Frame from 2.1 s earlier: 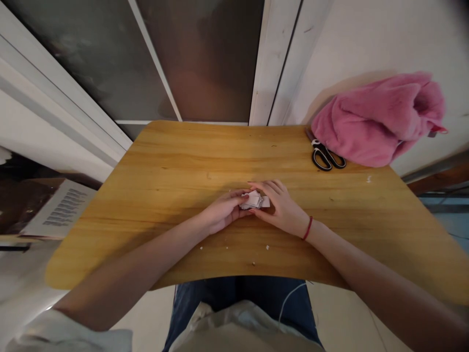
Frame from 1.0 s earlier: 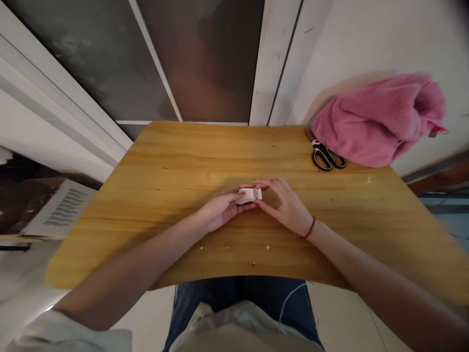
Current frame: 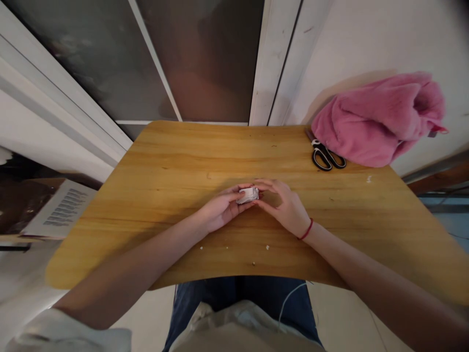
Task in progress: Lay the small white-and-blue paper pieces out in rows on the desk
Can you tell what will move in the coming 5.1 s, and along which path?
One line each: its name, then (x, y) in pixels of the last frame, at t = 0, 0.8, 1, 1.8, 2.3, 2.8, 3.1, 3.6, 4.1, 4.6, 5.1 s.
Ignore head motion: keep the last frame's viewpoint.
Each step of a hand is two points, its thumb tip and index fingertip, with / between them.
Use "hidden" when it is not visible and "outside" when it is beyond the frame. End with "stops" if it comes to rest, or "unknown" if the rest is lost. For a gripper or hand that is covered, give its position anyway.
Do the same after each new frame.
right hand: (255, 200)/(254, 185) (261, 196)/(260, 178) (263, 195)/(262, 177) (273, 183)/(277, 169) (261, 195)/(262, 181) (258, 199)/(260, 178) (256, 200)/(256, 181) (258, 197)/(258, 180) (264, 193)/(264, 176) (269, 189)/(270, 172) (273, 185)/(275, 169)

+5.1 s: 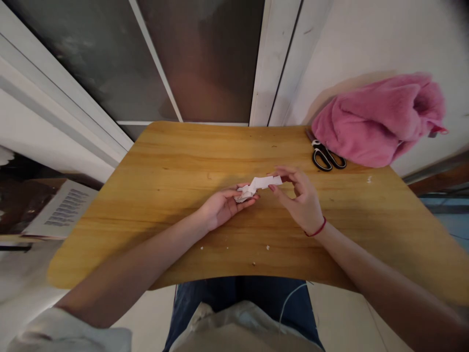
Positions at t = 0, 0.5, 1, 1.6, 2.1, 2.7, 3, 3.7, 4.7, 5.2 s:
stack of small white paper pieces: (248, 192) (250, 195) (249, 197) (250, 204) (250, 201) (254, 201) (252, 199) (253, 199) (251, 196) (251, 192)
left hand: (244, 194)/(251, 184) (240, 200)/(253, 188) (245, 195)/(255, 189) (253, 199)/(261, 192) (251, 194)/(256, 189) (254, 196)/(257, 190) (252, 197)/(256, 190) (255, 198)/(260, 192) (246, 194)/(252, 188) (245, 194)/(251, 187)
right hand: (273, 186)/(275, 170) (261, 198)/(260, 186) (258, 199)/(251, 187) (260, 200)/(250, 188) (242, 218)/(246, 187) (250, 207)/(246, 189) (251, 205)/(247, 190) (252, 206)/(248, 189) (260, 199)/(260, 177) (266, 193)/(266, 178)

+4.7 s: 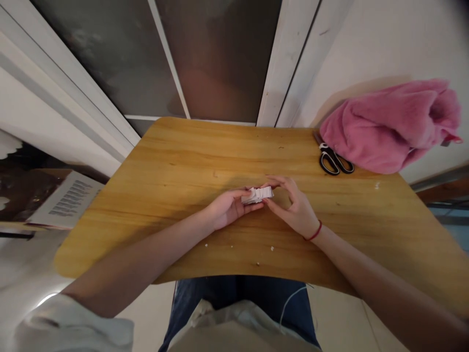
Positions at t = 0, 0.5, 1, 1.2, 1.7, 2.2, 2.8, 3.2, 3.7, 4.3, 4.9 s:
right hand: (267, 199)/(268, 177) (273, 194)/(274, 178) (278, 191)/(279, 177) (273, 197)/(272, 185) (264, 201)/(263, 191) (263, 200)/(261, 190) (258, 204)/(255, 193) (266, 199)/(265, 185) (274, 191)/(275, 178) (259, 202)/(257, 198) (262, 201)/(260, 199)

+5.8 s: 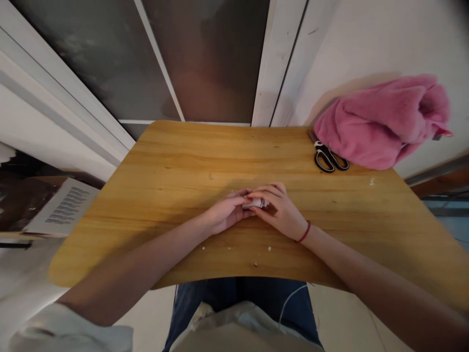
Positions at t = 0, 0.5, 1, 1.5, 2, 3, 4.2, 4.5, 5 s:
stack of small white paper pieces: (255, 203) (257, 204) (258, 205) (259, 205) (254, 199) (254, 194) (250, 193) (252, 194) (252, 198)
left hand: (253, 201)/(257, 193) (256, 202)/(261, 195) (257, 204)/(262, 196) (258, 204)/(263, 196) (252, 197)/(258, 189) (247, 195)/(254, 187) (241, 192)/(252, 183) (243, 196)/(253, 186) (248, 188)/(257, 189)
right hand: (253, 207)/(248, 198) (252, 209)/(247, 196) (250, 211)/(244, 196) (250, 211)/(244, 193) (258, 202)/(252, 189) (262, 198)/(262, 177) (269, 194)/(267, 183) (271, 193)/(269, 182) (255, 204)/(252, 193)

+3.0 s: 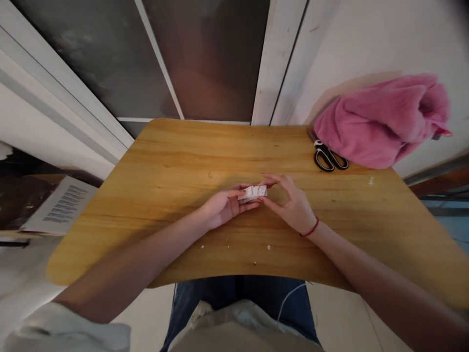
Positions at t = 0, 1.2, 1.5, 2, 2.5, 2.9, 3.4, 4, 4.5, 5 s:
stack of small white paper pieces: (253, 193) (250, 191) (251, 192) (252, 197) (216, 166) (214, 164) (228, 175) (240, 193) (242, 190) (241, 189)
single white-and-blue paper piece: hidden (244, 181) (238, 180) (238, 180) (238, 180) (240, 180) (254, 190) (248, 195) (252, 193) (256, 180)
left hand: (246, 194)/(253, 185) (240, 191)/(252, 182) (242, 195)/(252, 185) (248, 187)/(256, 188) (212, 166)/(216, 154) (209, 167)/(212, 154) (223, 176)/(227, 168) (250, 188)/(252, 188) (243, 189)/(244, 185) (240, 188)/(242, 182)
right hand: (262, 197)/(261, 176) (269, 192)/(266, 181) (271, 192)/(268, 180) (254, 202)/(252, 192) (244, 191)/(248, 171) (238, 181)/(243, 178) (255, 190)/(260, 189) (248, 196)/(253, 193) (263, 180)/(267, 179) (264, 180)/(267, 173)

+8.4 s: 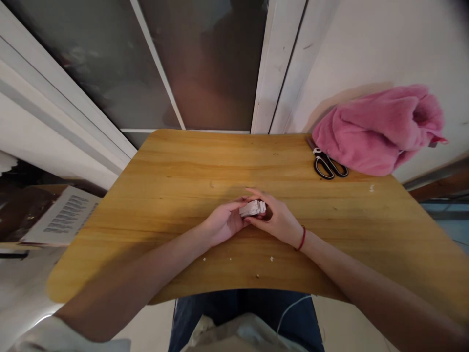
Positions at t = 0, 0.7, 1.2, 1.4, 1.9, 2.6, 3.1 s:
stack of small white paper pieces: (253, 208) (248, 205) stops
right hand: (248, 217)/(246, 190) (254, 210)/(253, 183) (256, 207)/(255, 187) (258, 206)/(256, 187) (262, 200)/(260, 188) (267, 197)/(264, 189) (274, 192)/(272, 185)

